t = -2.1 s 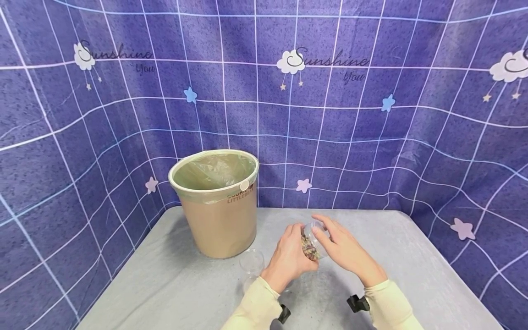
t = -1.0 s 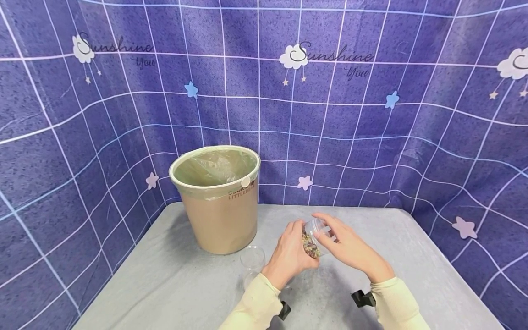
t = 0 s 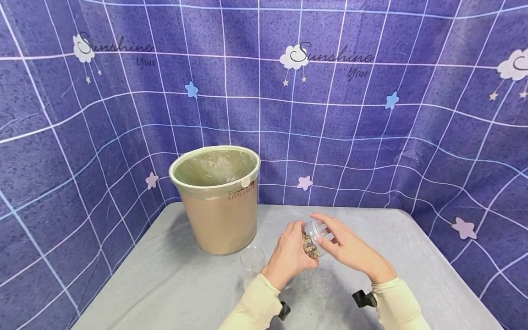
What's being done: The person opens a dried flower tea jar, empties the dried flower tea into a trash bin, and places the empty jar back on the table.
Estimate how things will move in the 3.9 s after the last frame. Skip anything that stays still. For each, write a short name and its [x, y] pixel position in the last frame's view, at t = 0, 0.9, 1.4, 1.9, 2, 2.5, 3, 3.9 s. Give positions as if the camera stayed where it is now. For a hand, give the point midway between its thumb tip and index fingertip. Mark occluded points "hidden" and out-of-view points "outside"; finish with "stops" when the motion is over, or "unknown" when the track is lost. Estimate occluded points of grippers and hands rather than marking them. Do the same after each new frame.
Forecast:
right hand: [309, 227] [309, 230] [311, 232] [312, 234] [313, 234] [314, 236] [314, 236] [310, 228]

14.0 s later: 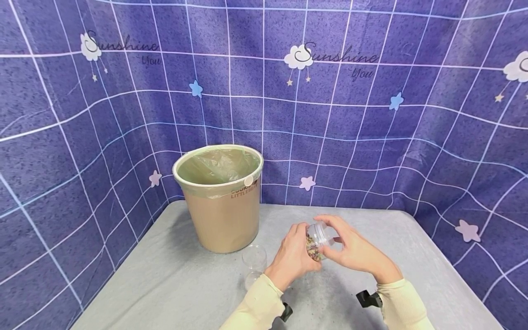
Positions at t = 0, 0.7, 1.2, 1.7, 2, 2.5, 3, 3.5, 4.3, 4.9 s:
right hand: [312, 233] [312, 226] [313, 223] [316, 222] [316, 224] [315, 226] stops

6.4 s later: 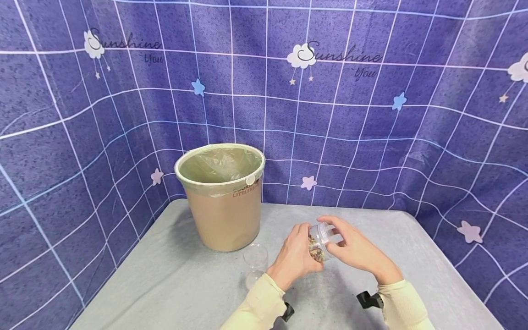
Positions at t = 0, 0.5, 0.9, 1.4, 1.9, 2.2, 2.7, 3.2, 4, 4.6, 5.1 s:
clear plastic jar of dried flower tea: [316, 246] [316, 245] [316, 245] [316, 244] [316, 244] [317, 243] [319, 240] [321, 237] [331, 257] stops
clear plastic jar lid: [328, 238] [327, 238] [328, 238] [328, 237] [328, 237] [331, 236] [337, 231] [348, 228] [361, 250] [365, 262] [360, 279]
left hand: [311, 245] [311, 245] [311, 245] [311, 245] [311, 245] [311, 245] [311, 243] [316, 238] [329, 256] [328, 254] [326, 252]
right hand: [317, 232] [318, 233] [319, 233] [319, 232] [321, 232] [323, 231] [328, 225] [335, 223] [347, 244] [350, 257] [347, 276]

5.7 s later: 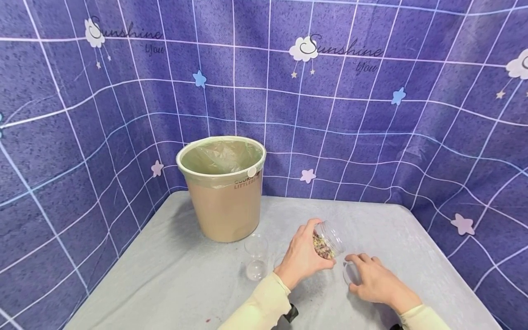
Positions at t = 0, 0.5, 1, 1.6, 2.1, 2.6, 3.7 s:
clear plastic jar of dried flower tea: [326, 242] [326, 238] [324, 230] [314, 215] [303, 206] [286, 199] [260, 196]
left hand: [323, 241] [323, 238] [321, 230] [311, 214] [298, 206] [281, 201] [255, 196]
right hand: [343, 272] [341, 275] [341, 276] [337, 266] [329, 252] [318, 239] [295, 207]

